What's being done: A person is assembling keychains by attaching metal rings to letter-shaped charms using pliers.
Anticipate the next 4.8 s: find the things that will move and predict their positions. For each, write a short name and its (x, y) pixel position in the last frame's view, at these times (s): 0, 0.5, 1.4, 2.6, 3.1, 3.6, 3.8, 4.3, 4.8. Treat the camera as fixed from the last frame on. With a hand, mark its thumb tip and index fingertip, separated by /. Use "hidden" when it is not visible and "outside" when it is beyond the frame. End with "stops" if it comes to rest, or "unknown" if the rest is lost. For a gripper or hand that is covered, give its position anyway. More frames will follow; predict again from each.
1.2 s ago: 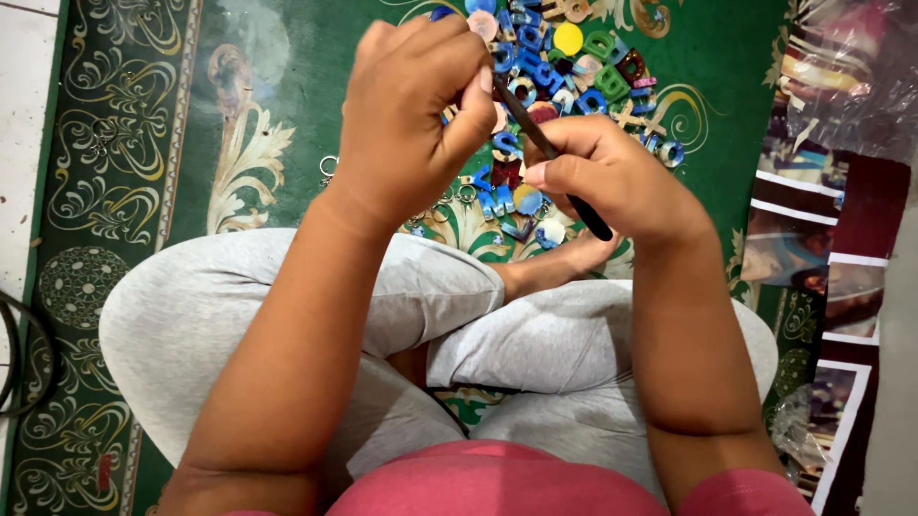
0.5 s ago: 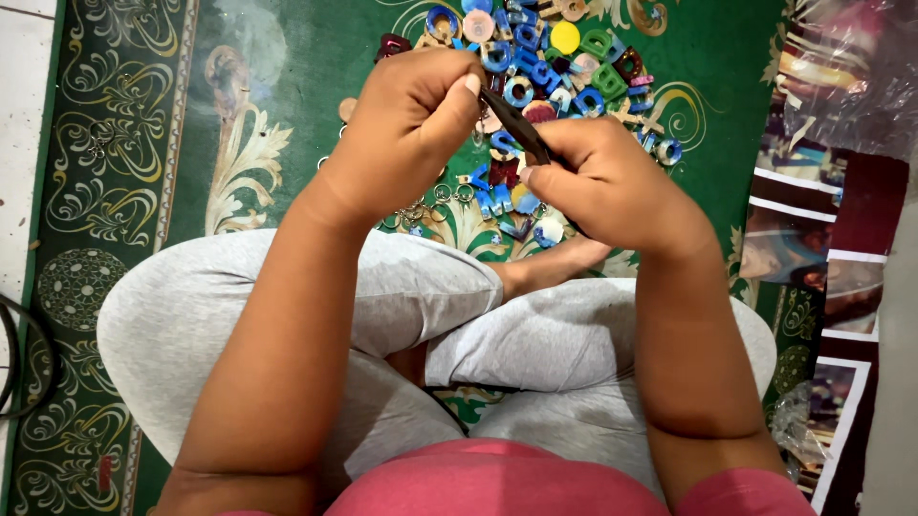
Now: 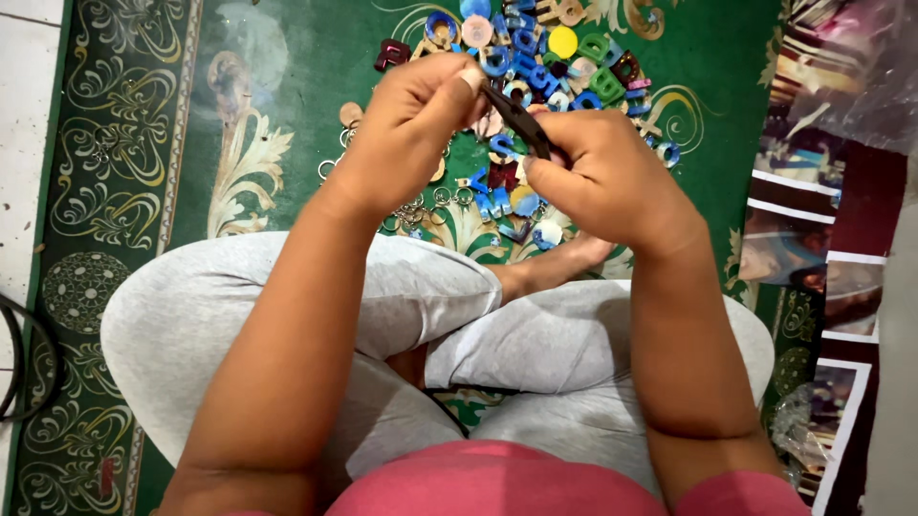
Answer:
black pliers: (522, 123) (605, 126) (681, 263) (708, 310) (654, 262) (680, 311) (729, 369) (777, 469) (746, 482)
blue letter charm: hidden hidden (613, 196) (665, 275) (636, 223) (683, 281) (736, 314) (850, 506) outside
left hand: (472, 72)/(459, 120) (495, 171)/(475, 149) (585, 227)/(624, 170) (632, 293)/(696, 249) (649, 231)/(650, 211) (685, 265)/(687, 268) (734, 293)/(732, 293) (874, 478)/(832, 476) outside
right hand: (542, 164)/(571, 173) (599, 165)/(641, 183) (666, 287)/(686, 299) (702, 341)/(719, 344) (645, 289)/(669, 310) (677, 335)/(696, 354) (747, 386)/(716, 387) outside/(772, 473) outside/(753, 492)

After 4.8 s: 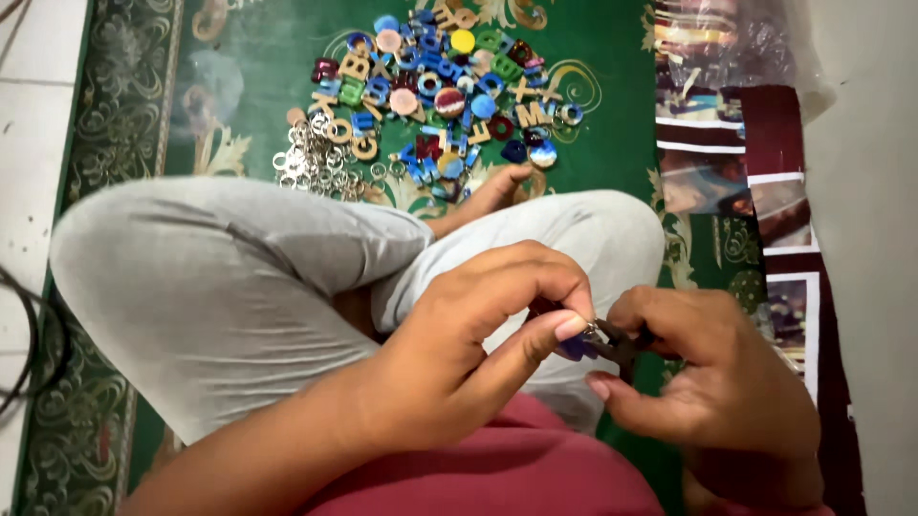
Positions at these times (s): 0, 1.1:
black pliers: (620, 348) (513, 192)
blue letter charm: (574, 345) (485, 174)
left hand: (571, 319)/(582, 323) (484, 132)/(491, 155)
right hand: (592, 384)/(626, 355) (523, 203)/(513, 200)

